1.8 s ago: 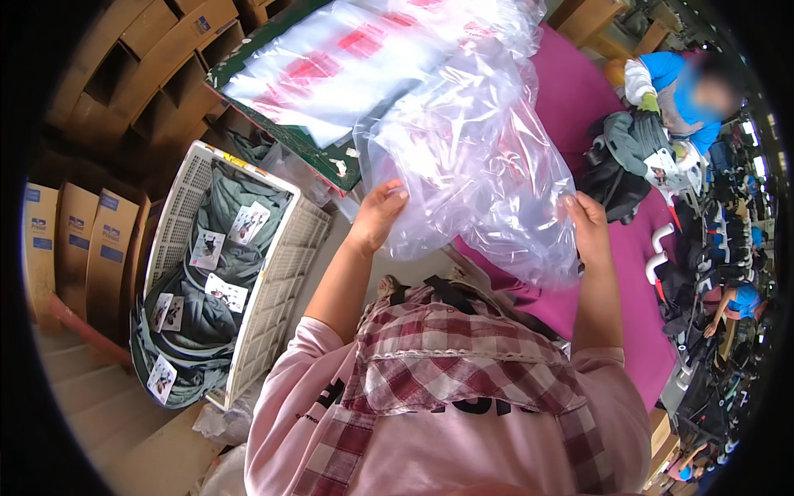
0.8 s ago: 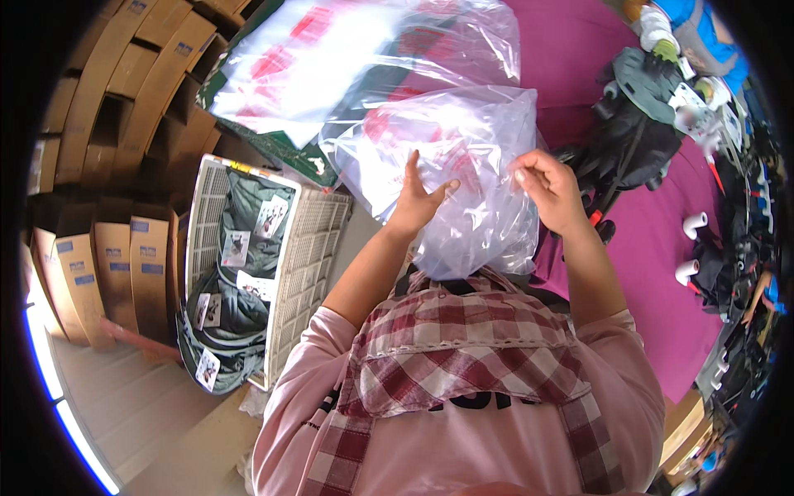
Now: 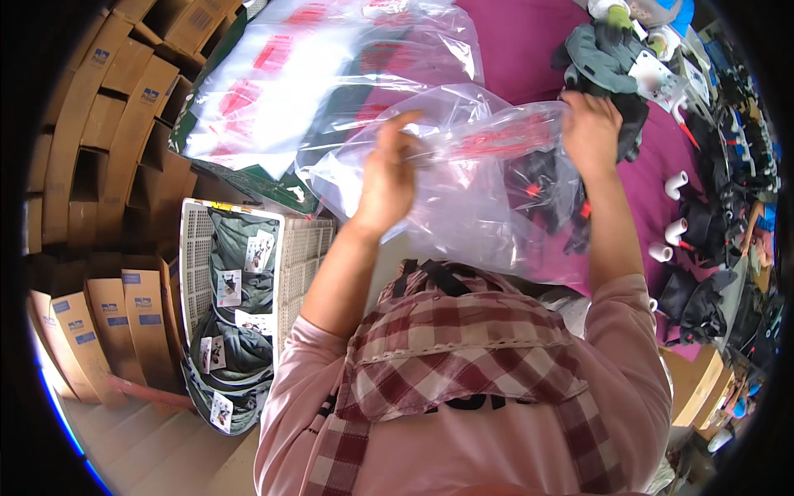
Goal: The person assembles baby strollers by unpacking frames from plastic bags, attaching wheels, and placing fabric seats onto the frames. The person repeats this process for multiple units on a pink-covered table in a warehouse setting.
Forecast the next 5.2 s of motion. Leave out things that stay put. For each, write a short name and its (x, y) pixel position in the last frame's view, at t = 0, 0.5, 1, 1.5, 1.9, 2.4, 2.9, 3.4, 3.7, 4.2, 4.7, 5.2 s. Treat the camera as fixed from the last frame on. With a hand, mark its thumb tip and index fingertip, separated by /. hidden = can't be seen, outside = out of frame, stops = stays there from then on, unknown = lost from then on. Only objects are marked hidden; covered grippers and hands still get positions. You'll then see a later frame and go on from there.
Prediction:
clear plastic bag with red print: (474, 180) (453, 178) (483, 186) (250, 218) (311, 205) (378, 177) (401, 175) (388, 183) (439, 195) (540, 202) (572, 136) (556, 84)
left hand: (397, 171)/(411, 119) (444, 161)/(442, 111) (421, 155)/(436, 147) (195, 282)/(187, 272) (231, 266)/(225, 258) (325, 160)/(312, 119) (381, 221)/(373, 147) (318, 193)/(298, 146) (420, 155)/(415, 114) (545, 112)/(536, 78) (592, 36)/(574, 15) (552, 58)/(552, 35)
right hand: (563, 112)/(562, 96) (562, 79)/(557, 66) (591, 121)/(590, 108) (159, 93)/(153, 80) (336, 105)/(330, 88) (442, 221)/(447, 214) (396, 180)/(387, 168) (434, 247)/(434, 229) (493, 257)/(494, 244) (603, 234)/(603, 225) (645, 112)/(643, 108) (610, 199)/(589, 205)

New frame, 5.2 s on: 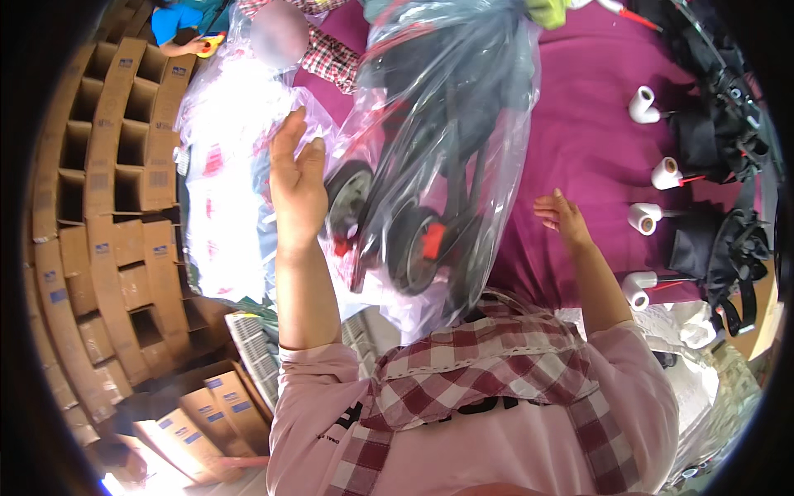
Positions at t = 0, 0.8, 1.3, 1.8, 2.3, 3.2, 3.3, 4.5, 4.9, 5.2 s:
black stroller frame with white handles: (710, 254) (710, 254) (710, 254) (707, 259) (593, 269) (625, 263) (618, 261) (622, 257) (620, 243) (601, 215)
left hand: (315, 144)/(303, 114) (343, 238)/(312, 215) (361, 116)/(356, 119) (459, 147)/(465, 137) (438, 207)/(445, 199) (619, 255)/(649, 210) (608, 248)/(630, 193) (463, 216)/(467, 199) (502, 234)/(507, 233) (454, 173)/(474, 169)
right hand: (555, 186)/(536, 199) (437, 191)/(452, 215) (620, 221)/(621, 222) (643, 275)/(637, 278) (473, 287)/(483, 290) (485, 279)/(499, 285) (476, 282)/(488, 286) (688, 284)/(695, 288) (677, 280)/(677, 280) (675, 294)/(670, 300)

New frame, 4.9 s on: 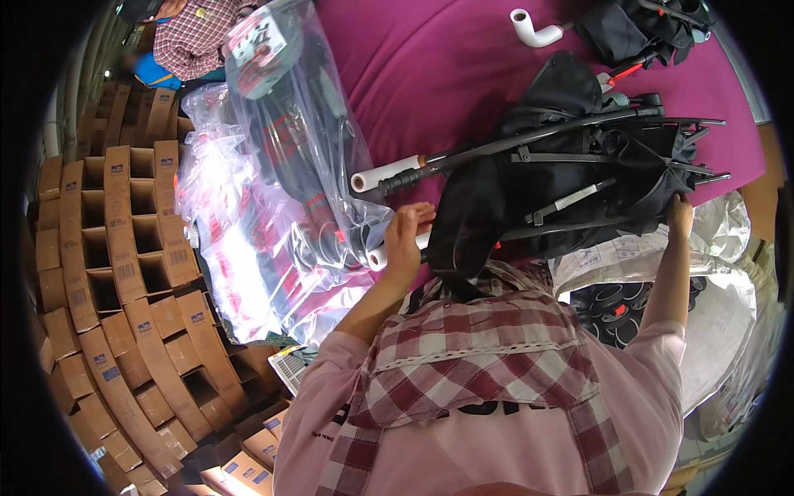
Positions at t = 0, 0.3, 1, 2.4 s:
black stroller frame with white handles: (558, 174) (570, 157) (446, 92) (351, 244)
left hand: (410, 211)/(427, 208) (365, 176)/(387, 165) (429, 205)/(437, 204) (374, 344)/(369, 337)
right hand: (673, 192)/(676, 193) (681, 209)/(680, 218) (488, 180)/(504, 184) (369, 351)/(371, 345)

